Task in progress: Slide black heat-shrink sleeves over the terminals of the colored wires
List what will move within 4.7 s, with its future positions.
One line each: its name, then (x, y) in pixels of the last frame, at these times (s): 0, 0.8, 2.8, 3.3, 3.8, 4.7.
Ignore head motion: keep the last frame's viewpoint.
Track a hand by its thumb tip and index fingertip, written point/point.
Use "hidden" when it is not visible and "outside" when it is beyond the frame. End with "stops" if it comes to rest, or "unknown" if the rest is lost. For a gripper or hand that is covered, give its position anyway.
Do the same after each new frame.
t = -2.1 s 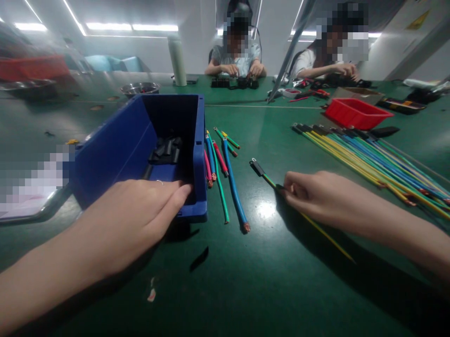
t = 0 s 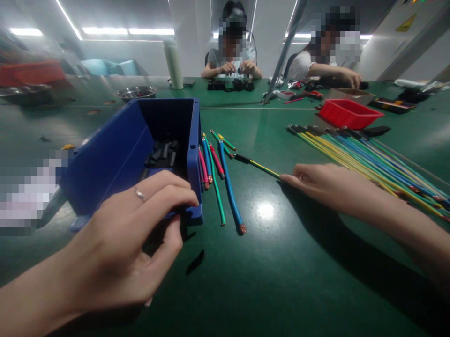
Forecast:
yellow-green wire with black sleeve: (278, 176) (279, 179) (309, 158) (317, 157) (326, 157) (322, 154)
left hand: (174, 208)/(194, 206) (181, 212)/(198, 220) (186, 210)/(193, 214) (186, 211)/(181, 215) (190, 212)/(176, 209) (195, 213)/(181, 211)
right hand: (281, 179)/(298, 190) (288, 185)/(298, 195) (317, 167)/(333, 181) (323, 163)/(336, 174) (325, 159)/(343, 168) (324, 157)/(347, 165)

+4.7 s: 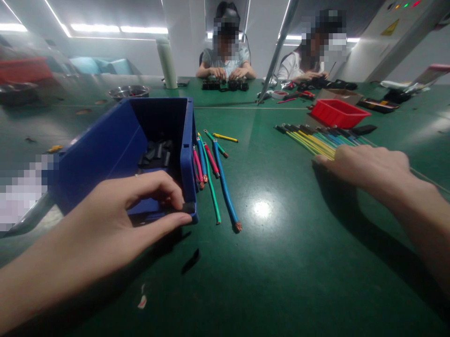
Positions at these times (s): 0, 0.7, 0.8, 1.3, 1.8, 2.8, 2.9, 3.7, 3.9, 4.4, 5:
yellow-green wire with black sleeve: (311, 152) (300, 147) stops
green-yellow wire with yellow ring terminal: (212, 184) (212, 184) (212, 184) (212, 184) (215, 186) (225, 191) (225, 191) (239, 199) (239, 197) (250, 183) (263, 136)
black heat-shrink sleeve: (187, 208) (181, 209) (181, 208) (180, 210) (181, 210) (179, 210) (179, 210) (179, 210) (180, 209) (182, 209) (166, 211)
left hand: (186, 212)/(172, 211) (185, 211)/(180, 206) (185, 210)/(181, 206) (190, 215)/(180, 210) (191, 214)/(179, 209) (190, 213)/(178, 209) (189, 212)/(178, 209) (188, 213)/(177, 208) (188, 213)/(177, 208) (188, 213)/(178, 209) (176, 213)/(172, 210)
right hand: (315, 154)/(336, 163) (300, 159)/(313, 164) (302, 157)/(314, 163) (235, 232)/(215, 205) (230, 253)/(221, 233) (244, 222)/(231, 210) (243, 222)/(230, 211) (229, 221)/(242, 219) (230, 221)/(230, 194) (249, 197)/(240, 182) (254, 147)/(272, 173)

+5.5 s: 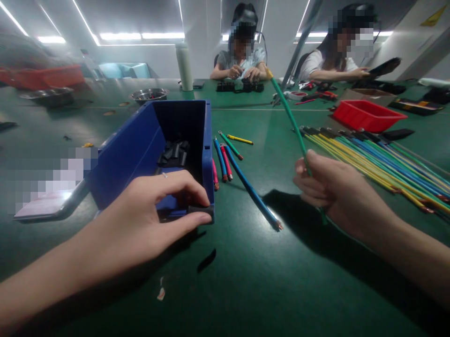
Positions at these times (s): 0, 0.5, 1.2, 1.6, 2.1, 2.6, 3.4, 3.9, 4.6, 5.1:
green-yellow wire with yellow ring terminal: (302, 146) (294, 152) (286, 175) (286, 183) (288, 188) (290, 189) (297, 195) (295, 203) (298, 205) (299, 210)
right hand: (301, 153)/(302, 176) (292, 164)/(278, 165) (286, 183)/(278, 187) (284, 185)/(282, 193) (280, 193)/(282, 199) (282, 192)/(280, 199) (278, 199)/(273, 203) (277, 205)/(272, 206) (275, 202)/(266, 209) (270, 212)/(261, 211)

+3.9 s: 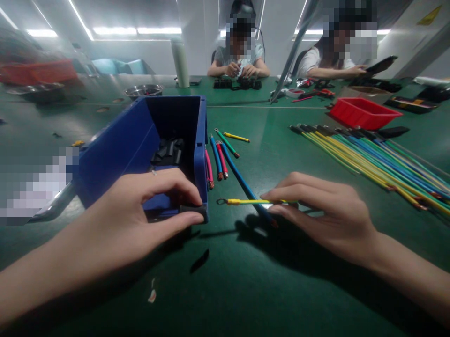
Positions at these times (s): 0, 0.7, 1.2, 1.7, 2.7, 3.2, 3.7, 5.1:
green-yellow wire with yellow ring terminal: (288, 201) (290, 204) (292, 209) (291, 208) (293, 211) (294, 218) (288, 214) (287, 212)
left hand: (202, 212)/(192, 208) (204, 214)/(195, 208) (205, 214)/(192, 208) (203, 216)/(193, 210) (202, 213)/(198, 211) (200, 213)/(198, 210) (199, 215)/(203, 208) (204, 217)/(206, 206)
right hand: (269, 204)/(264, 205) (267, 201)/(258, 208) (262, 212)/(253, 210) (260, 210)/(251, 211) (258, 215)/(252, 216) (259, 216)/(255, 219) (263, 211)/(254, 215) (267, 206)/(250, 206)

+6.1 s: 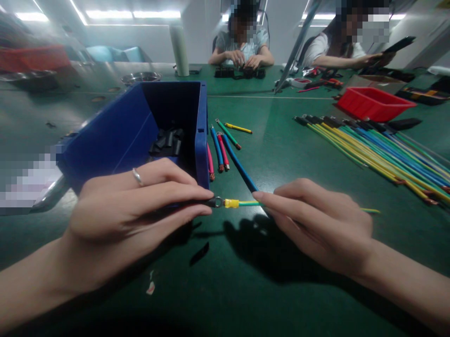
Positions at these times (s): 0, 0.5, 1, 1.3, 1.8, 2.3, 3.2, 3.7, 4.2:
green-yellow wire with yellow ring terminal: (297, 205) (293, 207) (293, 207) (292, 206) (293, 207) (291, 207) (289, 205) (288, 206) (285, 208)
black heat-shrink sleeve: (202, 202) (205, 206) (205, 207) (204, 206) (205, 207) (206, 210) (220, 205) (225, 211) (224, 215)
left hand: (207, 213)/(211, 205) (204, 212)/(214, 204) (204, 214)/(215, 201) (203, 213)/(215, 202) (205, 209)/(217, 200) (206, 219)/(215, 196) (194, 205)/(203, 201) (205, 210)/(210, 207) (206, 210)/(210, 207)
right hand: (275, 199)/(253, 198) (274, 205)/(248, 200) (274, 203)/(247, 199) (273, 203)/(247, 198) (274, 207)/(247, 199) (270, 207)/(243, 201) (274, 199)/(250, 197) (274, 203)/(248, 199) (273, 212)/(242, 203)

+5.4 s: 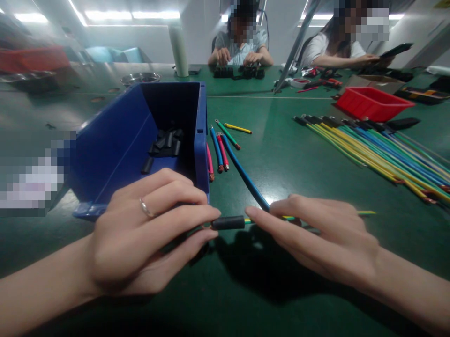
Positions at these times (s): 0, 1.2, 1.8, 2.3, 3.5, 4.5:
black heat-shrink sleeve: (228, 223) (233, 221) (233, 221) (233, 221) (235, 213) (230, 224)
left hand: (206, 222)/(214, 216) (211, 219)/(214, 215) (209, 219)/(215, 215) (209, 219)/(214, 215) (202, 216)/(213, 213) (190, 216)/(211, 224)
right hand: (282, 220)/(245, 213) (282, 219)/(253, 210) (282, 218)/(251, 210) (283, 218)/(250, 210) (277, 212)/(253, 205) (279, 226)/(243, 217)

